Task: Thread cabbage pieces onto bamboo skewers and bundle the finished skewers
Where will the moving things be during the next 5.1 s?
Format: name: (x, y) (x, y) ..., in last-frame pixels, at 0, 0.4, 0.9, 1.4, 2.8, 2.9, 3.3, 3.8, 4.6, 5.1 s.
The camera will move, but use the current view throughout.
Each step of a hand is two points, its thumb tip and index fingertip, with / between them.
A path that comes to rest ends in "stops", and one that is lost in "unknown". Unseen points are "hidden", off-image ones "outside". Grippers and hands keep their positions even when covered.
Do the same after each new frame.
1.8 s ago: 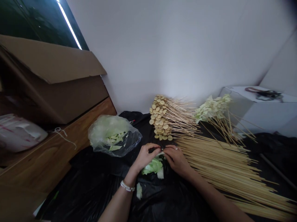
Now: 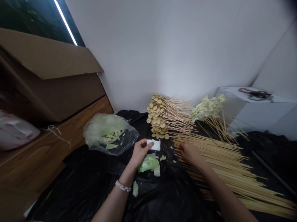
large white cabbage piece: (155, 145) (155, 145) (155, 145) (156, 146) (156, 146) (156, 146) (156, 146) (159, 149) (159, 149) (156, 147)
bamboo skewer: hidden hidden hidden (168, 142) (163, 152) (163, 152) (158, 157) (160, 156) stops
left hand: (154, 144)/(153, 143) (154, 144)/(153, 144) (155, 145)/(153, 143) (154, 145)/(151, 143) (160, 149)/(158, 148) (160, 149)/(157, 149) (161, 149)/(158, 149) (156, 157)/(158, 144) (159, 159)/(158, 150) (157, 156)/(155, 148)
right hand: (182, 149)/(180, 152) (177, 149)/(176, 151) (177, 147)/(171, 144) (174, 150)/(168, 142) (161, 149)/(162, 154) (161, 150)/(162, 155) (162, 150)/(160, 150) (163, 150)/(165, 155) (160, 151)/(162, 155) (161, 154)/(165, 160)

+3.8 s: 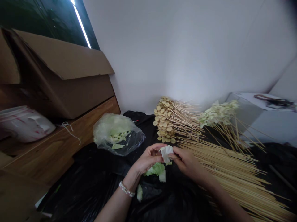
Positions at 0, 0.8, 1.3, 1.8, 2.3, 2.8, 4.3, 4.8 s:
large white cabbage piece: (167, 153) (166, 152) (164, 150) (160, 145) (165, 149) (168, 150) (159, 143) (160, 144)
bamboo skewer: (167, 160) (170, 159) (168, 159) (167, 158) (169, 159) (168, 157) (167, 148) (167, 148)
torn white cabbage strip: hidden hidden hidden hidden hidden (158, 144) (147, 147) (148, 148)
left hand: (164, 161)/(166, 148) (166, 164)/(164, 154) (164, 160)/(161, 152) (160, 151)/(159, 148) (162, 150)/(165, 149) (158, 146)/(160, 146) (159, 145)/(157, 145) (161, 147)/(158, 146)
right hand: (170, 154)/(172, 160) (167, 155)/(168, 160) (168, 159)/(172, 165) (168, 157)/(171, 163) (168, 153)/(171, 158) (171, 153)/(172, 157) (173, 154)/(168, 146) (173, 155)/(168, 146)

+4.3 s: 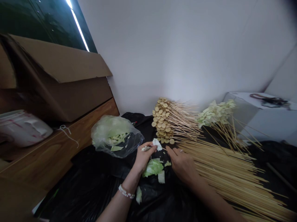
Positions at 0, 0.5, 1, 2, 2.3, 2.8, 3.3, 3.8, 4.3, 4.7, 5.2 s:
torn white cabbage strip: (146, 149) (147, 149) (149, 153) (150, 154) (151, 147) (155, 141) (154, 140) (154, 142) (155, 142) stops
left hand: (157, 146)/(156, 146) (159, 148)/(156, 147) (159, 149)/(158, 148) (161, 150)/(160, 149) (157, 151)/(153, 144) (154, 145)/(153, 142) (154, 145)/(154, 142) (152, 143)/(153, 141) (153, 144)/(154, 142) stops
right hand: (172, 155)/(166, 147) (172, 156)/(166, 147) (175, 157)/(167, 148) (173, 157)/(169, 154) (174, 155)/(171, 154) (172, 153)/(169, 150) (172, 157)/(166, 151) (172, 156)/(167, 152) (173, 157)/(168, 155) (172, 157)/(167, 156) (170, 156)/(168, 160)

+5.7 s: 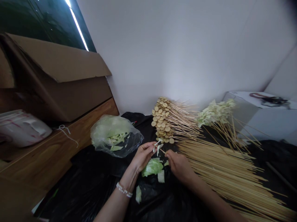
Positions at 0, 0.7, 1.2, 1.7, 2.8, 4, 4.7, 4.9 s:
large white cabbage piece: (159, 147) (160, 146) (166, 139) (169, 137) (159, 146) stops
bamboo skewer: (164, 152) (165, 150) (172, 144) (173, 142) (165, 149) (164, 151) stops
torn white cabbage strip: (157, 144) (159, 142) (165, 137) (167, 135) (158, 144) stops
small white cabbage piece: hidden hidden (161, 176) (163, 153) (153, 141) (154, 143) stops
left hand: (155, 146)/(156, 144) (157, 148)/(158, 143) (155, 179)/(167, 173) (163, 160)/(163, 154) (153, 144)/(154, 139) (152, 142)/(153, 142) (154, 144)/(155, 143) (155, 144)/(156, 143)
right hand: (168, 155)/(167, 160) (169, 152)/(168, 158) (174, 147)/(171, 151) (175, 145)/(173, 148) (169, 152)/(166, 157) (168, 154)/(166, 157) (169, 154)/(168, 159) (169, 154)/(168, 160)

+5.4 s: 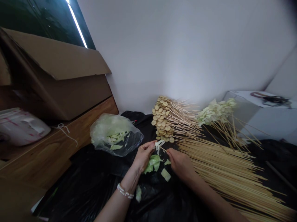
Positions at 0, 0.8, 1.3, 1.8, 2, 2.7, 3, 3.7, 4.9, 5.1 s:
large white cabbage piece: (160, 146) (167, 138) (165, 139) (159, 145) (159, 145) (159, 146) (159, 144) (155, 143) (157, 144) (157, 145)
bamboo skewer: (165, 150) (172, 142) (170, 143) (164, 148) (164, 148) (163, 150) (163, 149) (163, 148) (161, 150) (161, 150)
torn white cabbage strip: (159, 144) (166, 136) (164, 137) (158, 143) (157, 143) (158, 144) (157, 142) (153, 140) stops
small white cabbage piece: (157, 142) (164, 136) (162, 137) (156, 142) (156, 142) (156, 143) (154, 141) (151, 138) stops
pale green rectangular cabbage piece: (166, 175) (167, 170) (153, 142) (152, 141) (153, 142) (155, 143) (152, 143) (149, 139) stops
left hand: (155, 143)/(156, 141) (168, 175)/(172, 169) (152, 142)/(152, 141) (152, 142)/(151, 139) (152, 143)/(152, 140) (154, 145)/(154, 140) (157, 147)/(157, 141) (154, 144)/(156, 143) (151, 141)/(151, 140) (151, 141)/(152, 140)
right hand: (169, 152)/(168, 157) (176, 145)/(173, 147) (173, 147)/(170, 149) (169, 152)/(166, 155) (169, 152)/(166, 156) (167, 153)/(166, 159) (167, 152)/(166, 158) (169, 153)/(167, 158) (166, 155)/(162, 157) (165, 155)/(163, 161)

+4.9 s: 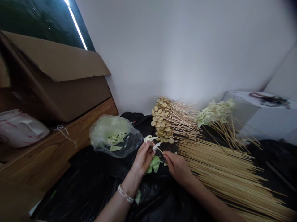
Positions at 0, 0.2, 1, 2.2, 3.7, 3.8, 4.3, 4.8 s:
left hand: (150, 142)/(151, 141) (150, 142)/(151, 141) (149, 142)/(151, 140) (152, 143)/(154, 142) (145, 146)/(148, 137) (146, 146)/(148, 138) (147, 144)/(149, 140) (149, 145)/(149, 140)

